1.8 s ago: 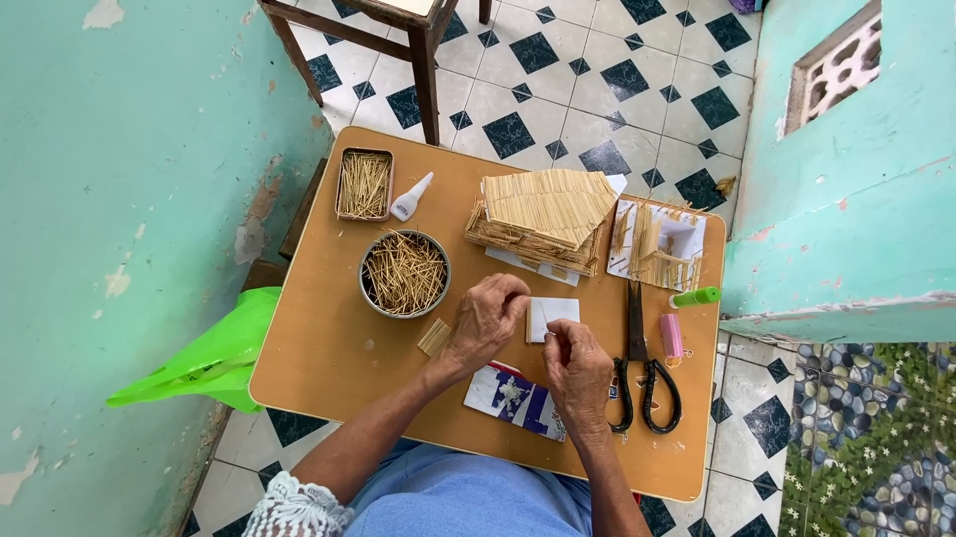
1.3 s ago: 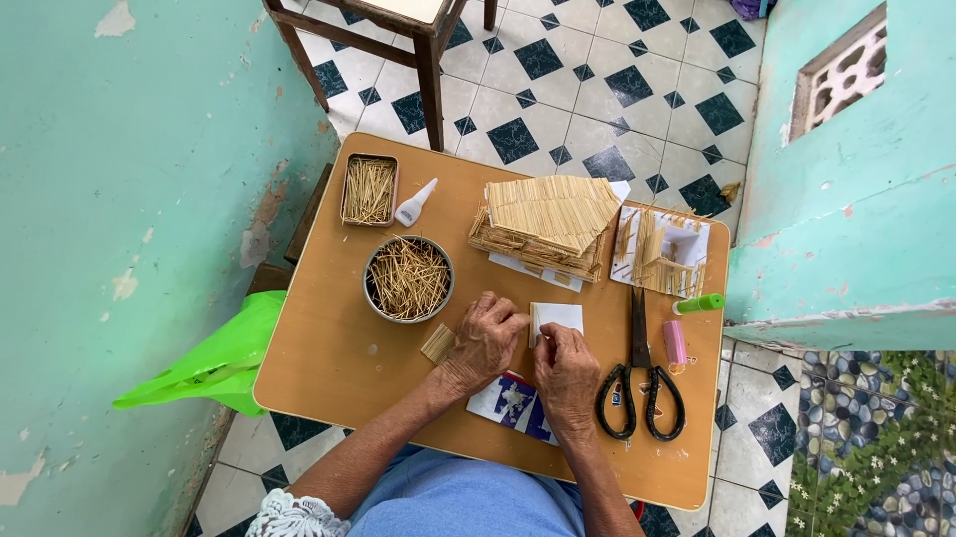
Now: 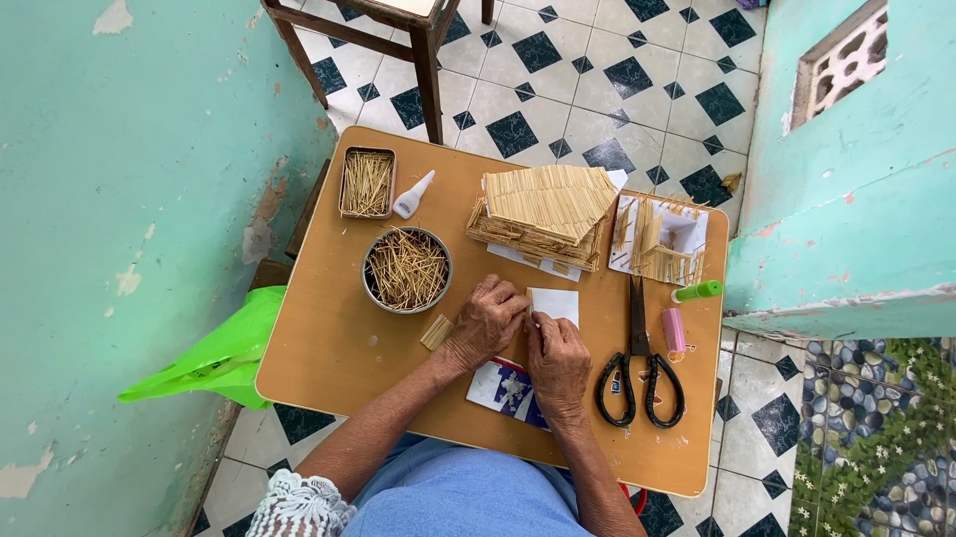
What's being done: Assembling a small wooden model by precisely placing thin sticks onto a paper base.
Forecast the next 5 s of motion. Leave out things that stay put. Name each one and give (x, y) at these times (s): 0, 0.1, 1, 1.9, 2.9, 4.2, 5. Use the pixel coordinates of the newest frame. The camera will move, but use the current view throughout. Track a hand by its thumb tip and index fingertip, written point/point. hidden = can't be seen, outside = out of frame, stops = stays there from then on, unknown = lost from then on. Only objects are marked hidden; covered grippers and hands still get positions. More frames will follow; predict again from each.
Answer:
right hand: (532, 324)/(535, 316) (532, 323)/(534, 316) (544, 331)/(541, 310) (541, 332)/(548, 312) (549, 340)/(535, 308) (547, 342)/(533, 305) (589, 334)/(587, 302)

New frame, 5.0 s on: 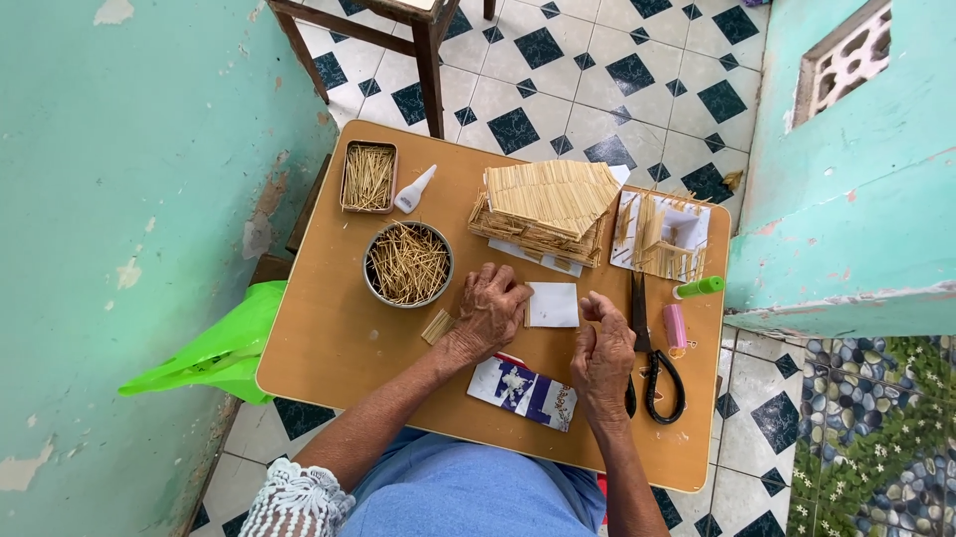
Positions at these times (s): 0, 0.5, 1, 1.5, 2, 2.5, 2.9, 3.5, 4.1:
right hand: (590, 329)/(588, 296) (569, 325)/(573, 292) (571, 327)/(552, 310) (567, 323)/(553, 306) (568, 322)/(550, 315) (572, 331)/(546, 321) (572, 333)/(546, 323) (575, 337)/(551, 322) (567, 340)/(541, 331)

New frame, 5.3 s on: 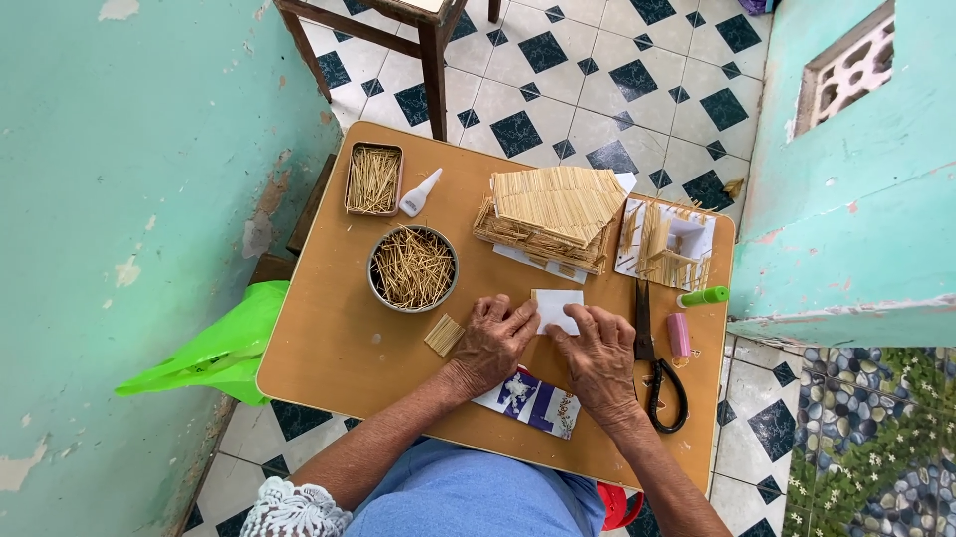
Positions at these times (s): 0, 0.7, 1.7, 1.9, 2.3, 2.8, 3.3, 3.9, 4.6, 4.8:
left hand: (529, 328)/(536, 319) (518, 336)/(539, 316) (516, 337)/(538, 317) (514, 340)/(538, 316) stops
right hand: (572, 336)/(552, 333) (565, 323)/(542, 308) (556, 334)/(543, 322) (558, 337)/(542, 328) (582, 334)/(554, 325) (564, 323)/(544, 297) (566, 316)/(550, 292) (581, 326)/(556, 300) (558, 322)/(548, 304) (560, 325)/(547, 314)

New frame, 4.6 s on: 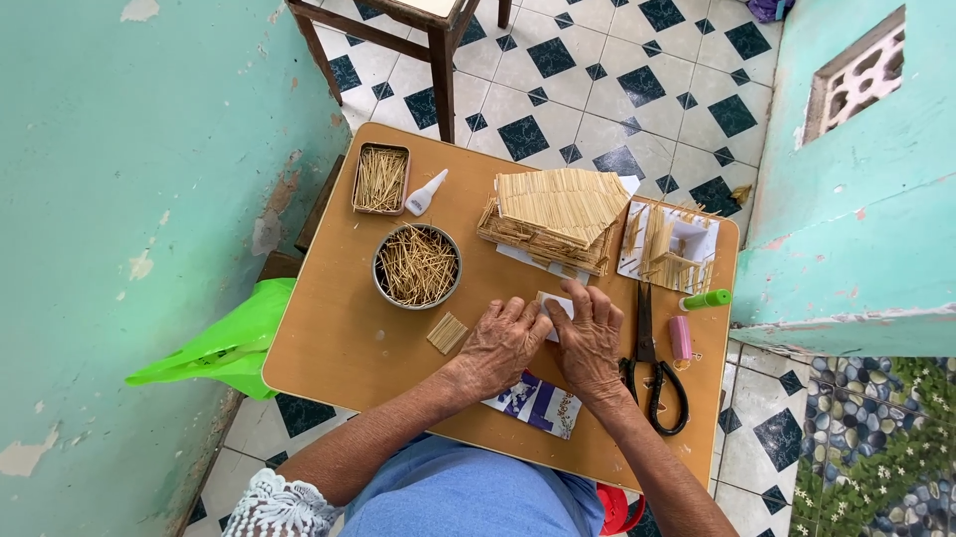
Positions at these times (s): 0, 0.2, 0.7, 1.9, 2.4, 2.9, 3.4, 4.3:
left hand: (523, 344)/(539, 325) (521, 345)/(540, 325) (519, 343)/(542, 321) (525, 348)/(540, 327) (524, 346)/(540, 323) (523, 342)/(539, 326) (518, 340)/(541, 318) (529, 319)/(548, 298)
right hand: (559, 323)/(549, 305) (561, 327)/(548, 315) (571, 324)/(551, 314) (567, 336)/(549, 325) (548, 331)/(548, 317) (560, 335)/(550, 323) (574, 339)/(561, 312) (586, 330)/(568, 324)

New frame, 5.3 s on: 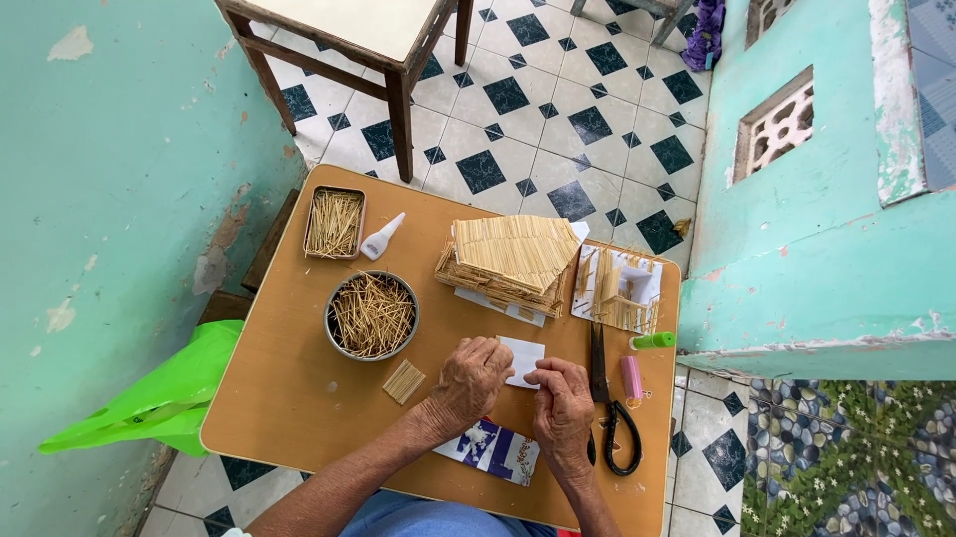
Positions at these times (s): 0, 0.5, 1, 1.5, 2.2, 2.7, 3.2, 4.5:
left hand: (513, 369)/(506, 364) (519, 372)/(496, 380) (488, 367)/(497, 370) (457, 393)/(447, 405) (411, 411)/(402, 425) (357, 412)/(368, 401) (491, 492)/(534, 402) (494, 461)/(529, 374)
right hand: (548, 383)/(530, 377) (544, 382)/(531, 379) (561, 376)/(549, 363) (556, 382)/(547, 369) (550, 392)/(541, 376) (549, 393)/(541, 377) (508, 430)/(524, 362) (513, 485)/(546, 349)

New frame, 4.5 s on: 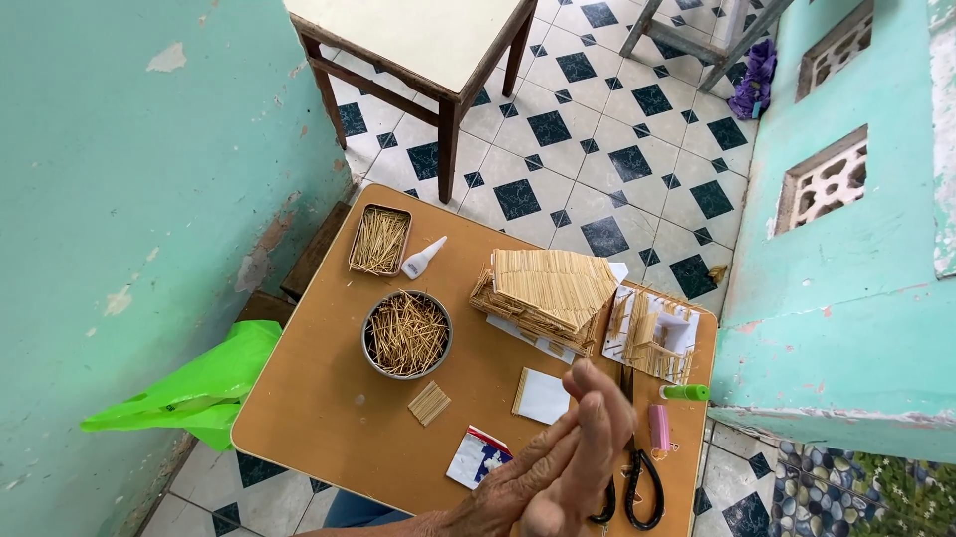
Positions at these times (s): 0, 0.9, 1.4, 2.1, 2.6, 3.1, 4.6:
left hand: (531, 502)/(569, 417) (323, 504)/(309, 376) (531, 503)/(526, 478) (346, 450)/(278, 321) (370, 346)/(353, 281) (366, 321)/(372, 293) (384, 328)/(389, 323)
right hand: (554, 531)/(594, 396) (461, 485)/(460, 396) (580, 463)/(563, 327) (429, 517)/(415, 446) (434, 307)/(408, 265) (443, 307)/(424, 298) (448, 330)/(439, 317)

